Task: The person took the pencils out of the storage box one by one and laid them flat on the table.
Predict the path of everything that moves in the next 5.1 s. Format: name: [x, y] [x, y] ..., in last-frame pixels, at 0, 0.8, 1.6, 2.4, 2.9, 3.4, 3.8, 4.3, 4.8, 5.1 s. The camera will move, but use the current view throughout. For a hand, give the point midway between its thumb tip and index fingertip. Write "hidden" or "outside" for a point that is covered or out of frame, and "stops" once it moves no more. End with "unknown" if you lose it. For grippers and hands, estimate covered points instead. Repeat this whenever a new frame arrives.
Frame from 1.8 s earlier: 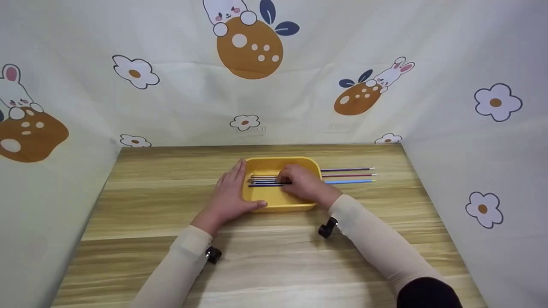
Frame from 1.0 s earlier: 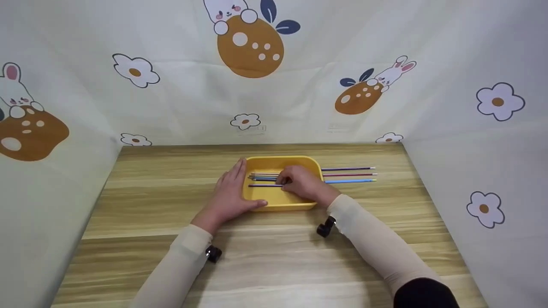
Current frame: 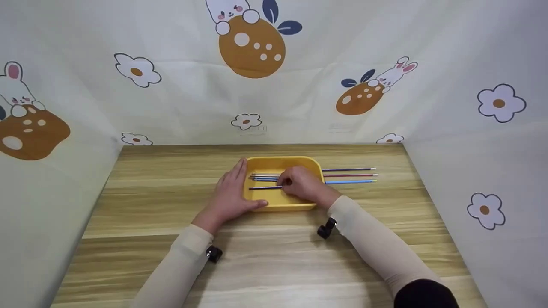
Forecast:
dark blue pencil: [277, 187] [276, 187] [287, 182] [316, 180] [332, 179] [347, 180] [354, 181] [356, 182] stops
right hand: [278, 190] [277, 189] [288, 184] [316, 184] [334, 183] [346, 182] [355, 183] [358, 183] [357, 185] [354, 189]

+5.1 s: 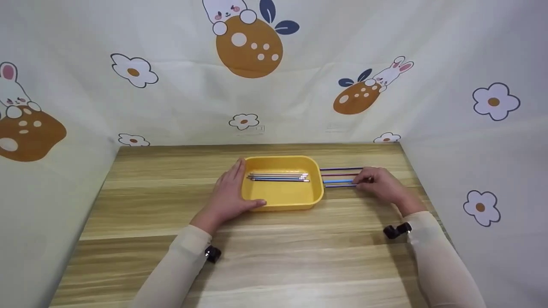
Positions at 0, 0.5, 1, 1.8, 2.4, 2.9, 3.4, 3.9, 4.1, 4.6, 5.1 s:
right hand: [352, 188] [350, 188] [350, 189] [349, 188] [334, 174] [309, 169] [282, 178] [274, 184] stops

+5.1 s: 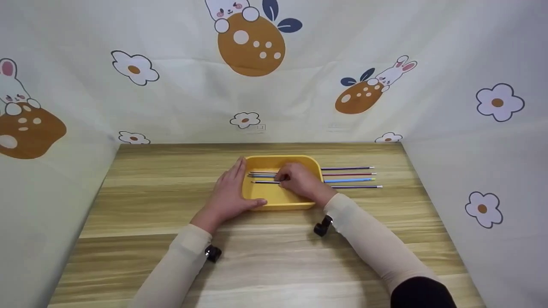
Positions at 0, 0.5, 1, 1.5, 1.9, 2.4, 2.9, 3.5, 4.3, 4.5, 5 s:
dark navy pencil with white eraser: [280, 182] [280, 184] [279, 181] [279, 183] [285, 181] [295, 179] [309, 179] [326, 179] [347, 181] [352, 182] [355, 183]
right hand: [275, 185] [274, 187] [272, 185] [274, 187] [281, 184] [291, 182] [306, 182] [322, 183] [342, 183] [345, 184] [351, 185]

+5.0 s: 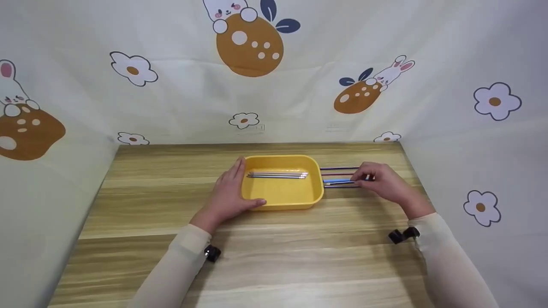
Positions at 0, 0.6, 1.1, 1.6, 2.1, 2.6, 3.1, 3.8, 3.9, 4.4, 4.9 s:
right hand: [350, 184] [350, 189] [349, 193] [348, 195] [347, 195] [346, 194] [326, 182] [285, 179] [281, 180] [274, 182] [272, 180]

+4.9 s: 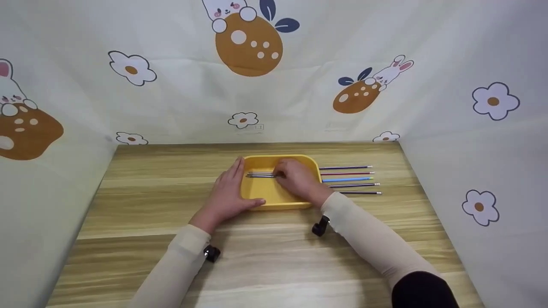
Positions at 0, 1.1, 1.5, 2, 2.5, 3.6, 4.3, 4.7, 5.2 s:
light blue striped pencil: [276, 177] [275, 180] [274, 180] [274, 179] [275, 181] [306, 177] [330, 178] [344, 182] [352, 188]
right hand: [271, 179] [272, 182] [271, 185] [272, 184] [275, 185] [305, 181] [331, 181] [343, 185] [350, 191]

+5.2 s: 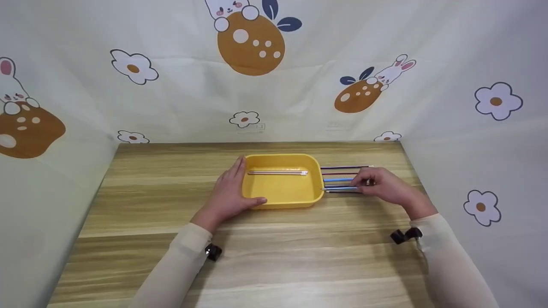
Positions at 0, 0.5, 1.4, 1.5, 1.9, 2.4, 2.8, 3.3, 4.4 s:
light blue striped pencil: [353, 187] [357, 190] [357, 198] stops
right hand: [352, 190] [354, 192] [355, 200] [354, 200] [354, 200] [355, 200] [354, 201] [354, 201] [321, 179]

